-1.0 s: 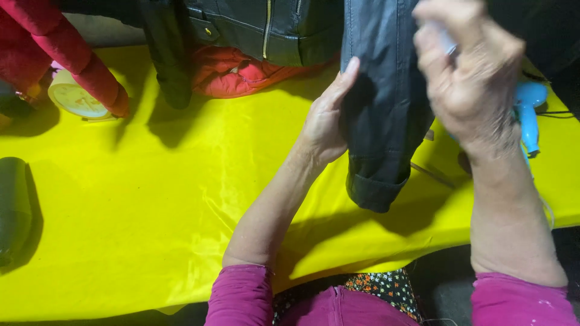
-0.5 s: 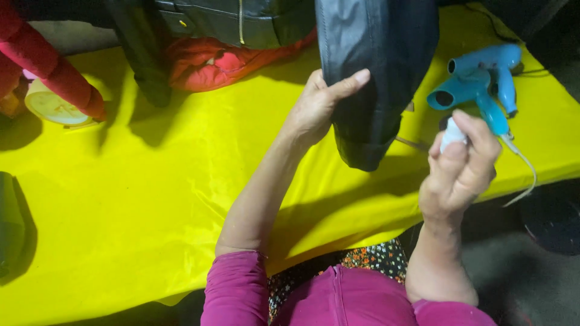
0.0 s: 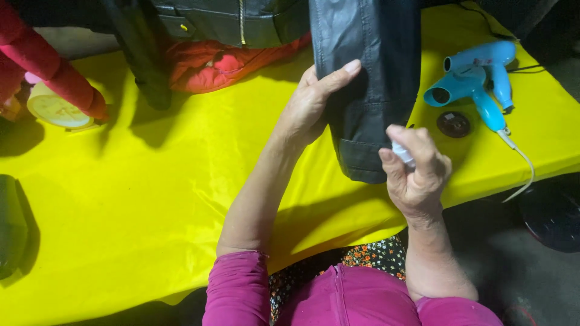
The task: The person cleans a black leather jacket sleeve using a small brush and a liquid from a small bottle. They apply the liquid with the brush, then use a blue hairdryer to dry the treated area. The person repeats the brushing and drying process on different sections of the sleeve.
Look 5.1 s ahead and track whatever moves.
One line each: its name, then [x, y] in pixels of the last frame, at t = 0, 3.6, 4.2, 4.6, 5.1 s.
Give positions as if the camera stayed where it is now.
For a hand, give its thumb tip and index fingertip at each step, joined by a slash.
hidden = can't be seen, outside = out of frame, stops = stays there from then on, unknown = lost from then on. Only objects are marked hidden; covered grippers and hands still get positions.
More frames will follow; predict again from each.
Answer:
black leather jacket: [370, 50] [323, 62] [323, 65] [327, 66] [333, 71]
small spray bottle with white cap: [403, 153] hidden [392, 74] [393, 77] [398, 74]
left hand: [355, 67]/[354, 60] [310, 83]/[288, 33] [307, 89]/[288, 40] [313, 92]/[294, 41] [318, 93]/[302, 41]
right hand: [384, 153]/[394, 135] [403, 29]/[411, 22] [387, 72]/[395, 67] [385, 80]/[397, 65] [478, 73]/[484, 56]

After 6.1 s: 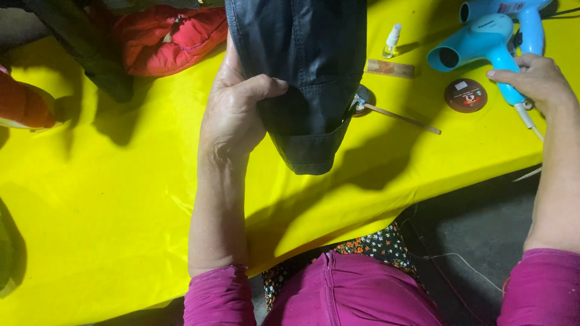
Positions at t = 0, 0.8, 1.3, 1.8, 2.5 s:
black leather jacket: [299, 47] [302, 48] [304, 11] outside outside
turquoise Panasonic hairdryer with white cord: [485, 43] [513, 26] hidden hidden hidden
left hand: [285, 84]/[265, 21] [285, 88]/[264, 17] [281, 96]/[266, 11] [267, 73]/[291, 32] [279, 61]/[285, 14]
right hand: [488, 71]/[513, 62] [505, 63]/[519, 51] outside outside outside

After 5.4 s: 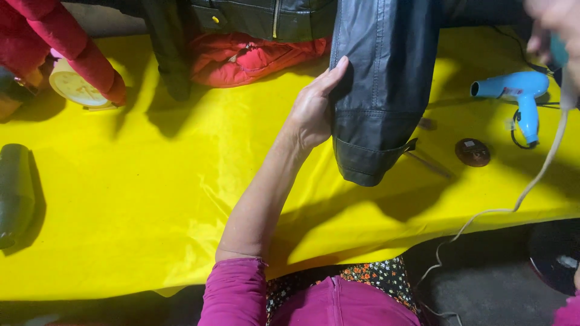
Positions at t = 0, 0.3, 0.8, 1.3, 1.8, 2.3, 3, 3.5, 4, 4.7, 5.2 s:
black leather jacket: [385, 54] [365, 49] [397, 58] [388, 62] [378, 85] [380, 58] [372, 24] outside [356, 19] [358, 41] [353, 56]
turquoise Panasonic hairdryer with white cord: [557, 47] [463, 81] [503, 14] [470, 176] [533, 176] [467, 194] [533, 44] [435, 63] outside [514, 20] [446, 165]
left hand: [346, 63]/[355, 64] [338, 53]/[350, 59] [372, 80]/[387, 75] [361, 64]/[369, 71] [372, 156]/[365, 144] [364, 137]/[364, 134] [353, 149]/[355, 140] [348, 150]/[344, 130] [341, 149]/[344, 136] [333, 146]/[336, 133] [330, 142]/[329, 128]
right hand: [519, 57]/[524, 36] [481, 142]/[513, 84] [518, 20]/[515, 26] [505, 221]/[557, 207] [519, 219]/[577, 197] [458, 238]/[491, 214] [494, 107]/[564, 82] [417, 121]/[468, 80] [481, 58]/[546, 30] [506, 80]/[521, 79] [445, 210]/[481, 184]

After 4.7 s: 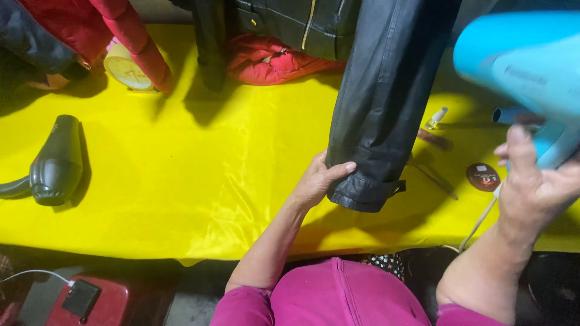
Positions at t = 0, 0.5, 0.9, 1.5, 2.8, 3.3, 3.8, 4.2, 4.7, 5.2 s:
black leather jacket: [388, 68] [381, 81] [386, 71] [380, 95] [382, 86] [384, 86] [385, 79] [388, 80] [394, 80] [395, 86]
turquoise Panasonic hairdryer with white cord: [535, 72] [453, 189] [465, 140] [462, 56] [520, 110] [434, 190] [428, 184] [421, 177] outside [575, 122]
left hand: [351, 161]/[355, 146] [349, 156]/[349, 140] [355, 164]/[359, 151] [360, 168]/[363, 154] [349, 158]/[352, 144] [354, 147]/[352, 135] [360, 148]/[353, 135] [360, 142]/[359, 135] [373, 146]/[365, 135] [376, 144]/[366, 133]
right hand: [518, 125]/[532, 126] [445, 230]/[482, 212] [449, 181]/[491, 166] [442, 99]/[506, 71] [524, 169]/[520, 180] [473, 210]/[474, 200] unknown

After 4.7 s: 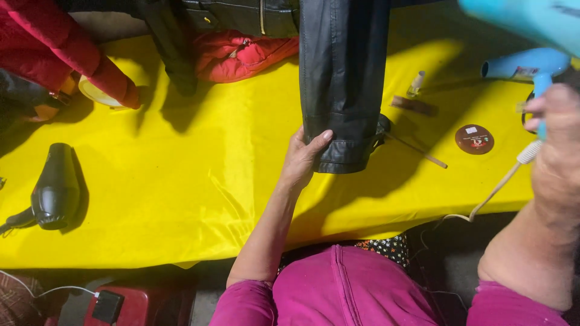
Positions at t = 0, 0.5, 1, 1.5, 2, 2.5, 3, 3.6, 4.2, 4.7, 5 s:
black leather jacket: [343, 54] [345, 61] [348, 52] [348, 3] outside outside outside outside outside outside outside
turquoise Panasonic hairdryer with white cord: [539, 20] [544, 65] [525, 82] [515, 100] [510, 102] [458, 125] stops
left hand: [328, 129]/[328, 117] [332, 127]/[329, 115] [331, 129]/[334, 115] [336, 133]/[340, 117] [368, 153]/[375, 133] [382, 169]/[392, 162] [272, 41]/[286, 50] [205, 81]/[220, 62] [172, 116]/[182, 93] [183, 101]/[190, 80] [197, 92]/[199, 75]
right hand: [550, 104]/[533, 99] [554, 129]/[536, 150] [519, 109]/[526, 110] [517, 118]/[518, 123] [519, 118]/[538, 122] [445, 155]/[456, 144] [551, 186]/[543, 167] [429, 137]/[437, 143] [365, 5]/outside outside outside

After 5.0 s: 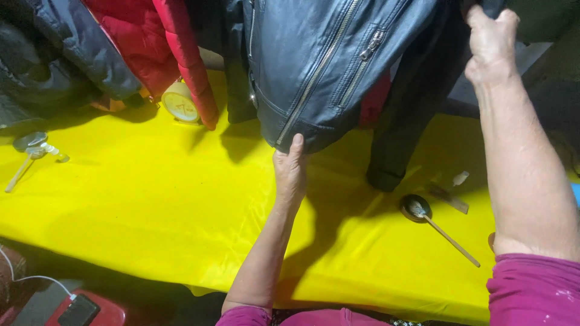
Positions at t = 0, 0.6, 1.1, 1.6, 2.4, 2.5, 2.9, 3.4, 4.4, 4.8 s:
black leather jacket: [349, 59] [368, 62] [387, 65] [382, 72] [376, 67] [388, 70] [390, 93] [358, 98] [343, 91] [354, 114]
left hand: [297, 134]/[295, 120] [350, 150]/[351, 154] [309, 88]/[294, 76] [314, 86]/[309, 79] [379, 173]/[381, 155] [339, 164]/[336, 150] [339, 119]/[325, 71] [329, 104]/[319, 79] unknown
right hand: outside [384, 76]/[391, 82] [424, 82]/[421, 73] [444, 79]/[445, 74] [393, 156]/[398, 142] [400, 158]/[399, 148] [403, 159]/[413, 148] [410, 161]/[418, 141] [375, 63]/[377, 41] [365, 81]/[377, 58]

